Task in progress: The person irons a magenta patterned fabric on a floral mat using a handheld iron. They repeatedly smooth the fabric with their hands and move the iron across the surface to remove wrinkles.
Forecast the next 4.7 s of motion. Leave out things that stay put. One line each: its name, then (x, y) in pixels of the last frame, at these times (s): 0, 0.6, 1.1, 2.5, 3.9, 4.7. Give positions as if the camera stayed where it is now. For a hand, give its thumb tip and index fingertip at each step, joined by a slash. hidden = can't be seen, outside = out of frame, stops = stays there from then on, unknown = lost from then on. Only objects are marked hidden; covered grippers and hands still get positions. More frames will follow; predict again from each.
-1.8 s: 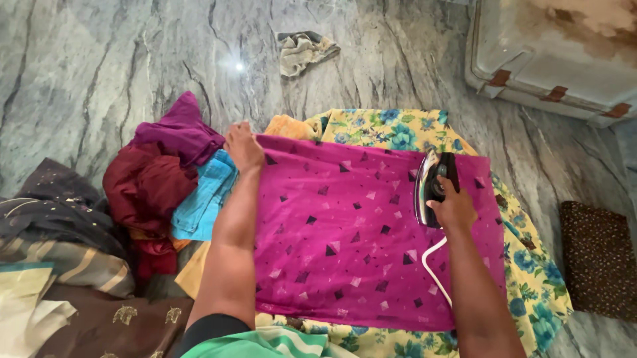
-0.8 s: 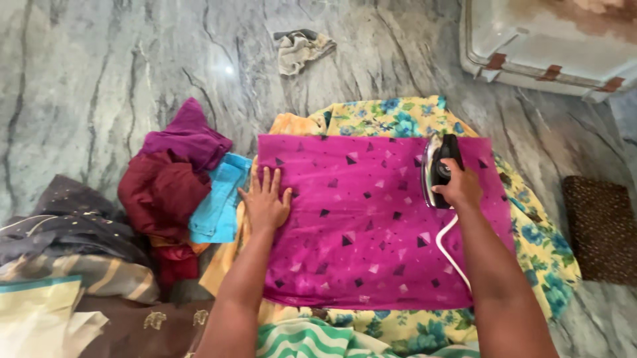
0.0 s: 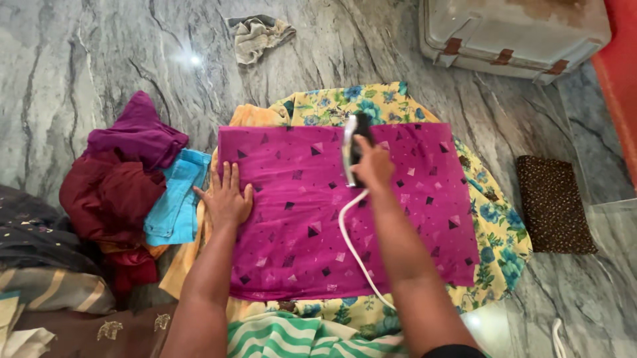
black and silver corded iron: (357, 148) (380, 180) (357, 217) (292, 239) (397, 237) (321, 256)
left hand: (249, 185)/(232, 162) (253, 193)/(238, 173) (267, 258)/(251, 230) (298, 236)/(295, 221) (288, 282)/(272, 228) (287, 281)/(270, 227)
right hand: (352, 170)/(359, 139) (380, 172)/(390, 163) (358, 239)/(359, 207) (391, 288)/(394, 274) (397, 264)/(410, 220) (335, 272)/(323, 241)

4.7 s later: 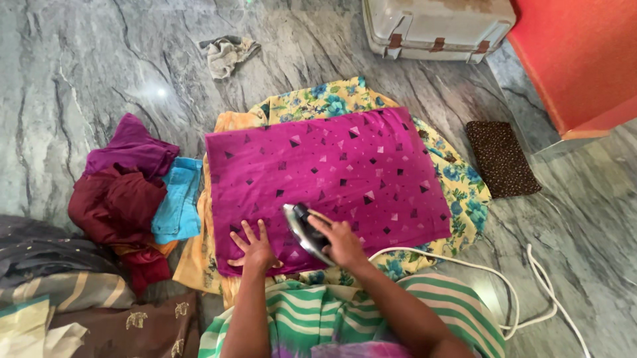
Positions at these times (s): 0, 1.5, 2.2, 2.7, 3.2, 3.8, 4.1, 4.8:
black and silver corded iron: (311, 233) (403, 201) (264, 242) (276, 202) (288, 235) (394, 218) (304, 227) (228, 192)
left hand: (284, 265)/(261, 219) (282, 266)/(259, 220) (258, 238)/(237, 215) (258, 240)/(243, 217) (262, 250)/(234, 219) (263, 240)/(237, 220) (256, 239)/(234, 221) (240, 265)/(240, 265)
right hand: (325, 246)/(311, 219) (395, 218)/(411, 188) (277, 255)/(259, 233) (287, 220)/(273, 192) (300, 257)/(287, 229) (383, 230)/(399, 208) (307, 251)/(306, 222) (231, 205)/(222, 179)

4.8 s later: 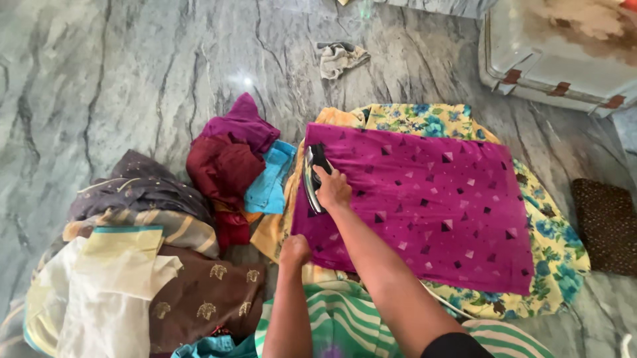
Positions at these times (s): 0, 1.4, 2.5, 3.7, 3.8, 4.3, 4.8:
black and silver corded iron: (317, 177) (317, 169) (354, 177) (440, 179) (448, 180) (414, 189) (418, 206)
left hand: (304, 247)/(304, 247) (332, 239)/(305, 209) (337, 248)/(303, 206) (338, 252)/(306, 208) (339, 252)/(307, 208) (357, 258)/(343, 205) (356, 257)/(340, 206)
right hand: (317, 190)/(316, 163) (311, 193)/(314, 164) (347, 201)/(354, 168) (433, 204)/(443, 171) (440, 206)/(450, 172) (404, 216)/(413, 179) (413, 233)/(417, 198)

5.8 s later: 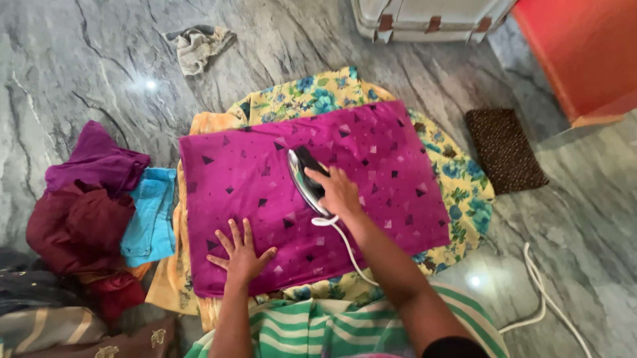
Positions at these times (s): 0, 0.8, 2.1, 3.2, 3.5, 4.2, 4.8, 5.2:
black and silver corded iron: (312, 180) (366, 165) (404, 163) (391, 171) (389, 207) (401, 201) (328, 231) (346, 234)
left hand: (276, 253)/(245, 221) (270, 252)/(240, 224) (383, 265)/(377, 235) (389, 267)/(382, 233) (356, 275)/(345, 241) (286, 273)/(258, 246) (271, 269)/(247, 233) (228, 258)/(198, 245)
right hand: (323, 202)/(309, 170) (378, 183)/(364, 156) (397, 184)/(406, 151) (391, 195)/(392, 162) (387, 233)/(390, 200) (394, 224)/(403, 192) (338, 259)/(328, 225) (358, 260)/(349, 224)

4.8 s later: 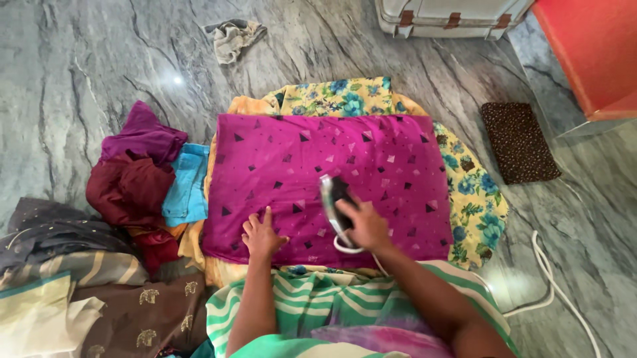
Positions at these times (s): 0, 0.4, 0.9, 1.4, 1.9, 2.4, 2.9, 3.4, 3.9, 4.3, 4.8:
black and silver corded iron: (339, 208) (356, 210) (427, 186) (344, 219) (343, 225) (330, 188) (316, 233) (410, 204) (341, 216) (254, 235) (252, 173)
left hand: (287, 241)/(267, 208) (250, 229)/(224, 215) (247, 235)/(230, 225) (230, 250)/(232, 247) (261, 247)/(258, 242) (369, 290)/(376, 272) (283, 232)/(280, 226) (255, 237)/(242, 214) (245, 244)/(242, 239) (247, 246)/(241, 245) (240, 253)/(242, 244)
right hand: (347, 234)/(339, 202) (365, 235)/(359, 202) (416, 206)/(431, 176) (348, 248)/(345, 217) (345, 252)/(341, 222) (330, 235)/(335, 197) (320, 262)/(315, 236) (402, 228)/(411, 198) (333, 243)/(334, 211) (263, 247)/(241, 231) (257, 183)/(238, 163)

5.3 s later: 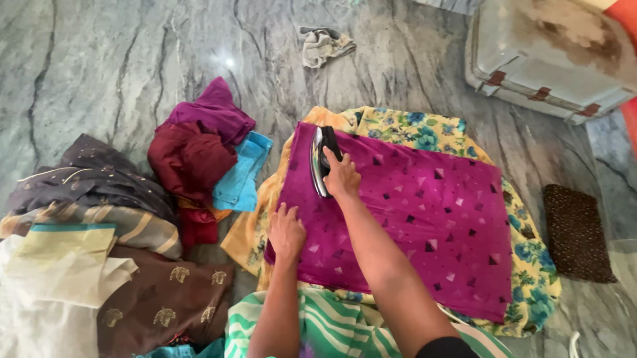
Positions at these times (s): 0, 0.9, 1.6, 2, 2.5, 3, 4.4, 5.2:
black and silver corded iron: (325, 160) (403, 185) (452, 202) (357, 223) (450, 227) (475, 234) (383, 232) (503, 247)
left hand: (298, 223)/(292, 211) (303, 232)/(298, 211) (307, 231)/(299, 210) (321, 238)/(301, 209) (324, 241)/(303, 210) (327, 240)/(307, 210) (350, 253)/(341, 218) (344, 246)/(333, 216)
right hand: (327, 178)/(326, 147) (413, 204)/(412, 173) (452, 222)/(459, 192) (373, 244)/(367, 216) (454, 250)/(463, 220) outside (390, 253)/(396, 224) (489, 251)/(511, 239)

